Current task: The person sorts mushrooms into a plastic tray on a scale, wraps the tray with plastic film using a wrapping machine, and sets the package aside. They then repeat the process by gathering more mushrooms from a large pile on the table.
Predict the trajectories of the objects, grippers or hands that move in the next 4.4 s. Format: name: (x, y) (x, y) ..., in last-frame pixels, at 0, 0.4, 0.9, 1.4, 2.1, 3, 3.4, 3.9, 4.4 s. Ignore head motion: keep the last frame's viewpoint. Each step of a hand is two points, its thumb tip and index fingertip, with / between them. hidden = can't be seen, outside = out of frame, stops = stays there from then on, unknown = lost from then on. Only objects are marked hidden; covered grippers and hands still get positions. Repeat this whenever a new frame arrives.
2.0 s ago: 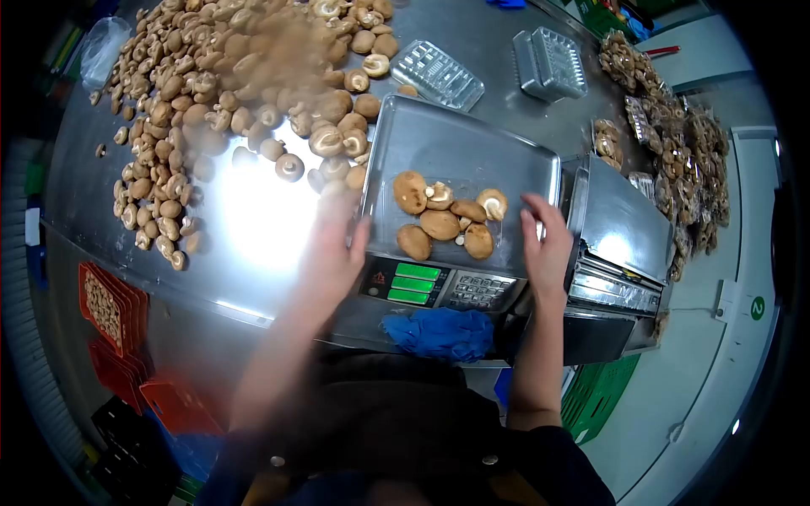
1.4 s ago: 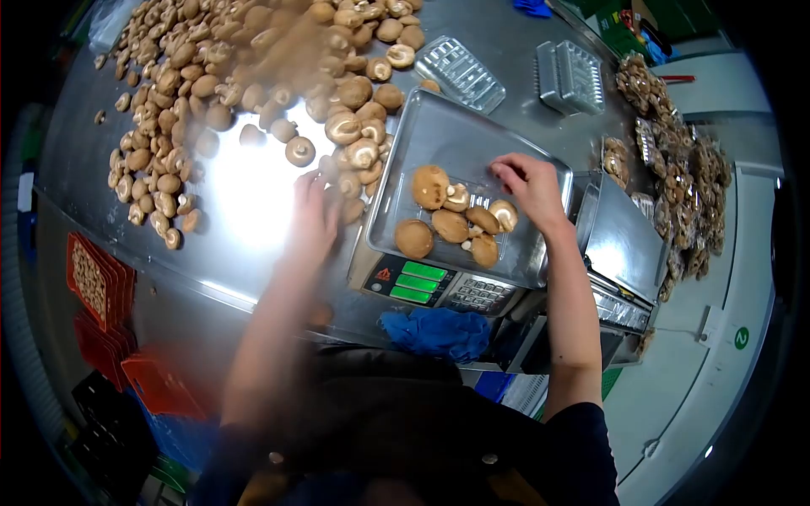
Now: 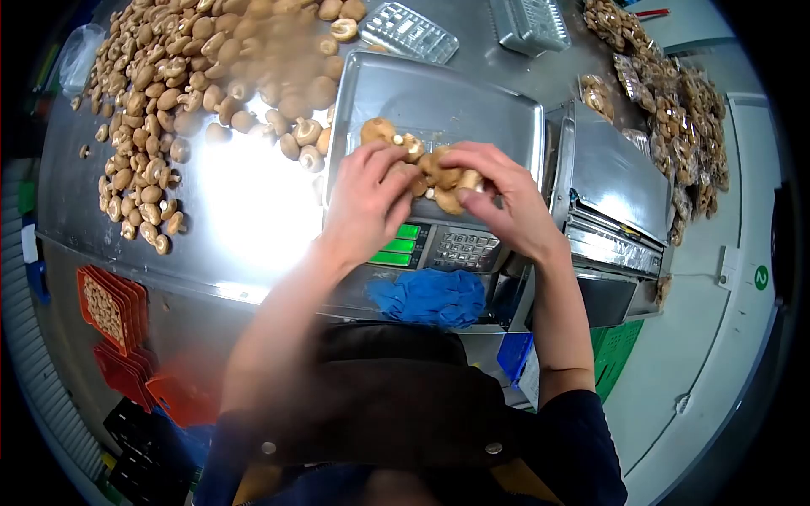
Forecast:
clear plastic mushroom tray: (424, 171) (424, 168) (420, 173) (425, 175) (415, 177) (498, 191) (647, 205) (663, 218) (663, 218)
plastic wrapping film: hidden hidden hidden hidden hidden (599, 248) (599, 248) (601, 243) (662, 242)
left hand: (401, 195)/(416, 164) (420, 197)/(418, 148) (421, 185)/(410, 148) (390, 178)/(382, 131) (415, 175)/(413, 139) (406, 193)/(404, 162) (621, 192)/(616, 175) (607, 238)/(627, 229) (715, 234)/(711, 233)
right hand: (463, 196)/(451, 159) (452, 180)/(449, 146) (459, 154)/(454, 128) (493, 137)/(486, 114) (418, 181)/(439, 136) (537, 216)/(541, 187) (655, 223)/(655, 203) (662, 266)/(663, 252) (722, 264)/(720, 254)

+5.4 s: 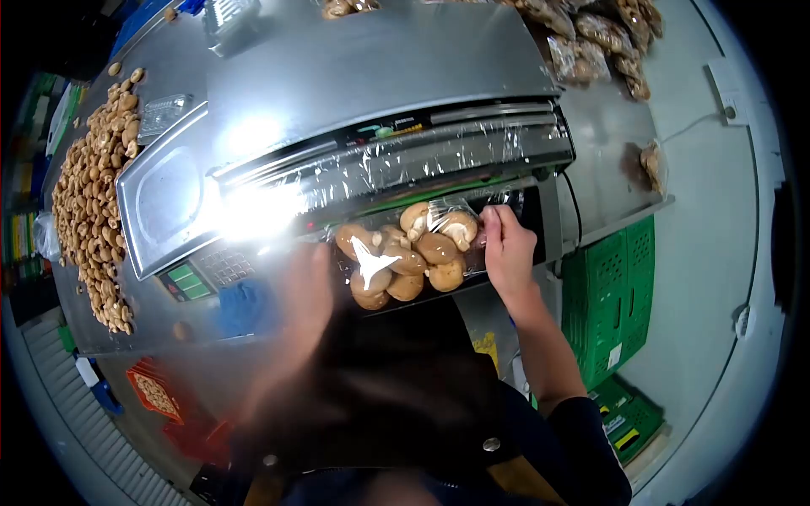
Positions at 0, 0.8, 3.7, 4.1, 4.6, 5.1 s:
clear plastic mushroom tray: (405, 254) (364, 417) hidden hidden hidden hidden
clear plastic mushroom tray: (165, 115) (165, 115) (165, 115) (161, 119) (164, 116) (142, 118)
plastic wrapping film: (405, 234) (378, 408) hidden hidden hidden hidden
large brown mushroom: hidden hidden hidden hidden (95, 271) (113, 266)
left hand: (319, 247)/(318, 256) (319, 376)/(311, 353) (97, 311)/(94, 311) (88, 278)/(86, 281) (95, 287)/(84, 290) (112, 277)/(100, 276)
right hand: (488, 214)/(488, 217) (330, 376)/(337, 388) unknown

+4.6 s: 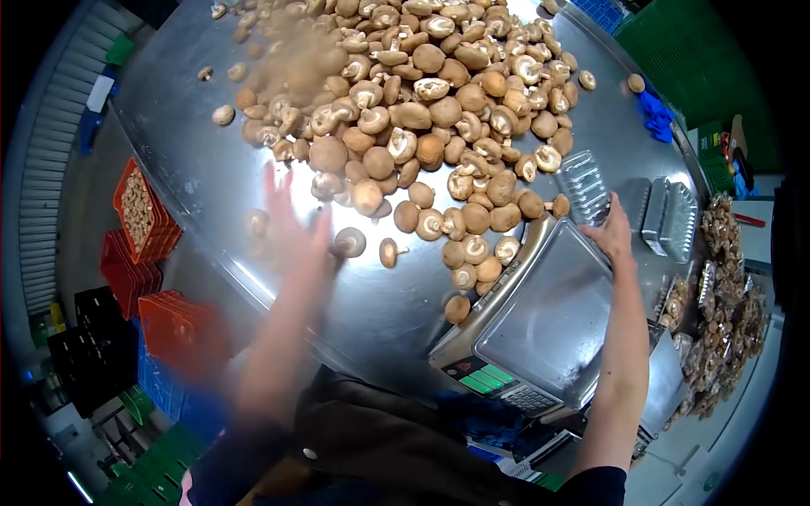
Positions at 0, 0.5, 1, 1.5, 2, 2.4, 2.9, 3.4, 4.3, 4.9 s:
clear plastic mushroom tray: (586, 188) (603, 186) (392, 342) (369, 350) (348, 322) (369, 229) (380, 207) (422, 254) (548, 340) (548, 340)
large brown mushroom: (367, 196) (367, 199) (381, 192) (381, 192) (381, 192) (381, 192) (401, 191) (408, 362) (408, 362) (516, 414)
left hand: (330, 208)/(292, 169) (389, 248)/(367, 214) (291, 192)/(282, 186) (118, 269)/(120, 242) (293, 315)/(298, 311) (328, 221)/(334, 212) (338, 199)/(336, 180) (356, 269)/(353, 237) (318, 324)/(319, 302) (464, 381)/(470, 353)
right hand: (580, 229)/(610, 192) (603, 214)/(639, 179) (400, 425)/(381, 327) (374, 409)/(353, 344) (410, 326)/(394, 320) (416, 246)/(419, 230) (431, 219)/(436, 201) (479, 300)/(492, 271) (455, 415)/(453, 396) (496, 421)/(533, 403)

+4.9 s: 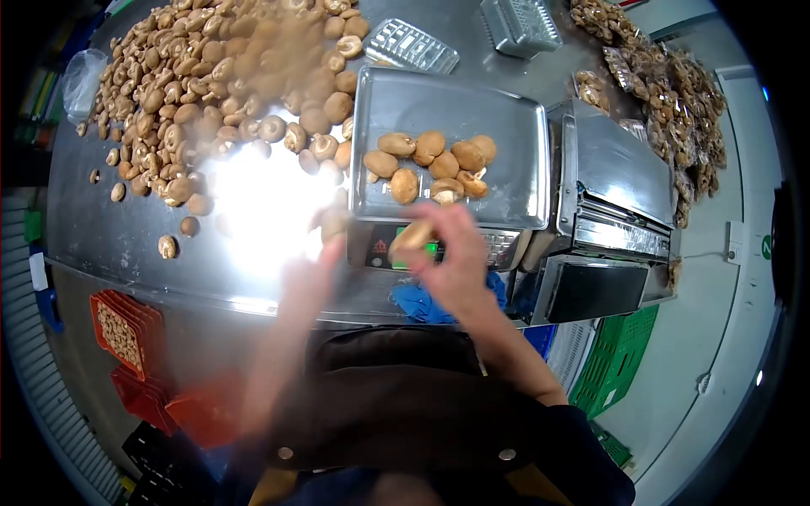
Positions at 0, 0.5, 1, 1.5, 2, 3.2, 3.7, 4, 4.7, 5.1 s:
clear plastic mushroom tray: (428, 168) (428, 168) (428, 168) (424, 177) (431, 173) (430, 174) (428, 175) (428, 171) (523, 182) (632, 195)
large brown mushroom: (413, 239) (431, 169) (431, 169) (425, 174) (424, 165) (429, 163) (429, 163) (428, 160) (526, 173) (638, 183)
left hand: (336, 238)/(326, 210) (292, 230)/(279, 210) (424, 182)/(403, 130) (444, 183)/(417, 139) (429, 171)/(402, 136) (384, 193)/(372, 158) (339, 182)/(339, 161) (341, 181)/(347, 160) (460, 192)/(456, 183) (615, 188)/(611, 187)
right hand: (389, 256)/(414, 213) (456, 186)/(465, 151) (489, 147)/(508, 121) (455, 171)/(471, 141) (467, 164)/(466, 133) (446, 300)/(440, 289) (502, 189)/(501, 170) (484, 178)/(480, 168) (570, 185)/(565, 173) (650, 202)/(645, 192)

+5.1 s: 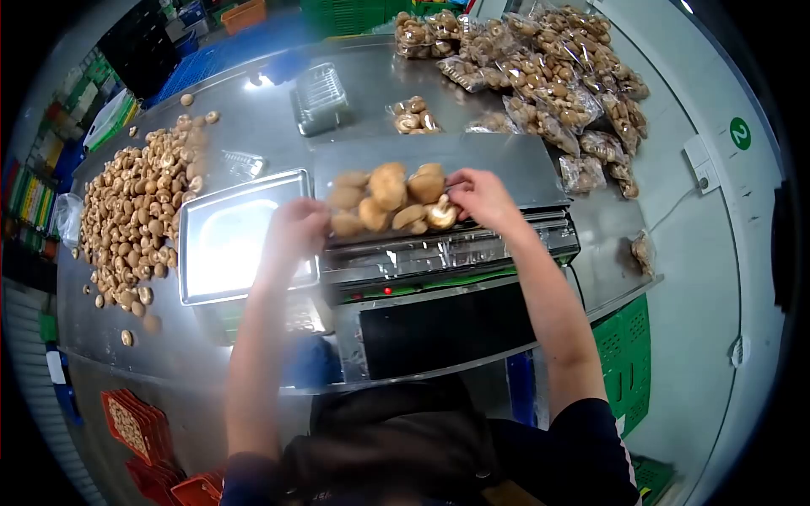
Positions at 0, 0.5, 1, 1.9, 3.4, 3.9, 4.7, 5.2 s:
clear plastic mushroom tray: (390, 202) (459, 184) (460, 183) (479, 299) (379, 459) (465, 315) hidden hidden
plastic wrapping film: (449, 254) (449, 254) (461, 250) (477, 284) (379, 455) (466, 312) hidden hidden
large brown mushroom: (387, 186) (457, 171) (455, 170) hidden hidden hidden hidden hidden
left hand: (323, 213)/(326, 213) (396, 212)/(397, 210) (365, 272)/(371, 263) (422, 262)/(422, 282) (406, 402)/(414, 386) (385, 356)/(404, 361) (211, 356)/(192, 342) (164, 345)/(157, 334)
right hand: (451, 193)/(446, 185) (515, 185)/(509, 176) (562, 251)/(554, 243) (535, 257)/(535, 273) (409, 416)/(399, 411) (521, 278)/(508, 296) (402, 217)/(419, 241) (185, 243)/(194, 251)

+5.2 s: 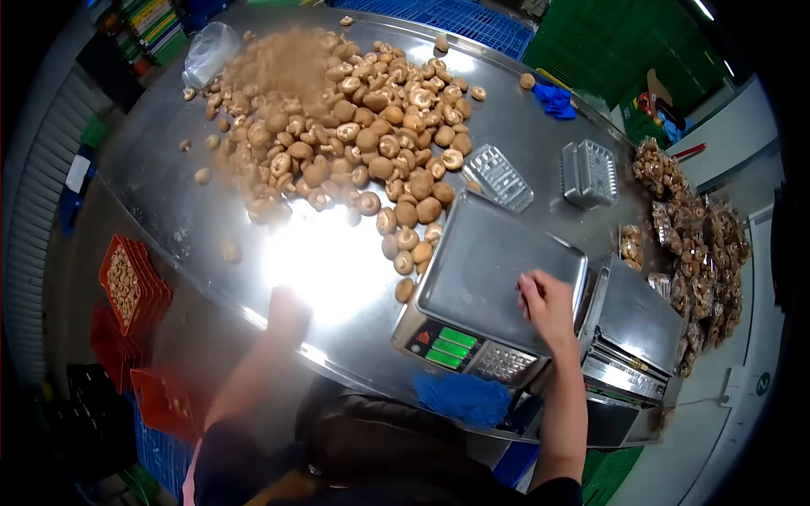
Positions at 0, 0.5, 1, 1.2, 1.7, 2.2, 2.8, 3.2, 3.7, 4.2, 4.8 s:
clear plastic mushroom tray: (497, 178) (494, 175) (497, 164) (534, 150) (413, 223) (303, 303) (293, 268) (295, 197) (310, 222) (472, 276) (471, 264)
left hand: (306, 304)/(306, 289) (316, 212)/(300, 191) (312, 148)/(305, 133) (324, 133)/(320, 123) (196, 218)/(206, 224) (230, 276)/(236, 269) (263, 274)/(269, 270) (270, 193)/(271, 187) (278, 237)/(280, 226) (429, 280)/(420, 273) (266, 212)/(253, 201)
right hand: (523, 280)/(521, 291) (489, 197)/(505, 165) (495, 176)/(519, 145) (496, 156)/(533, 132) (402, 271)/(428, 203) (316, 296)/(295, 301) (326, 277)/(328, 269) (333, 196)/(338, 185) (358, 236)/(364, 222) (524, 296)/(523, 287) (358, 237)/(363, 208)

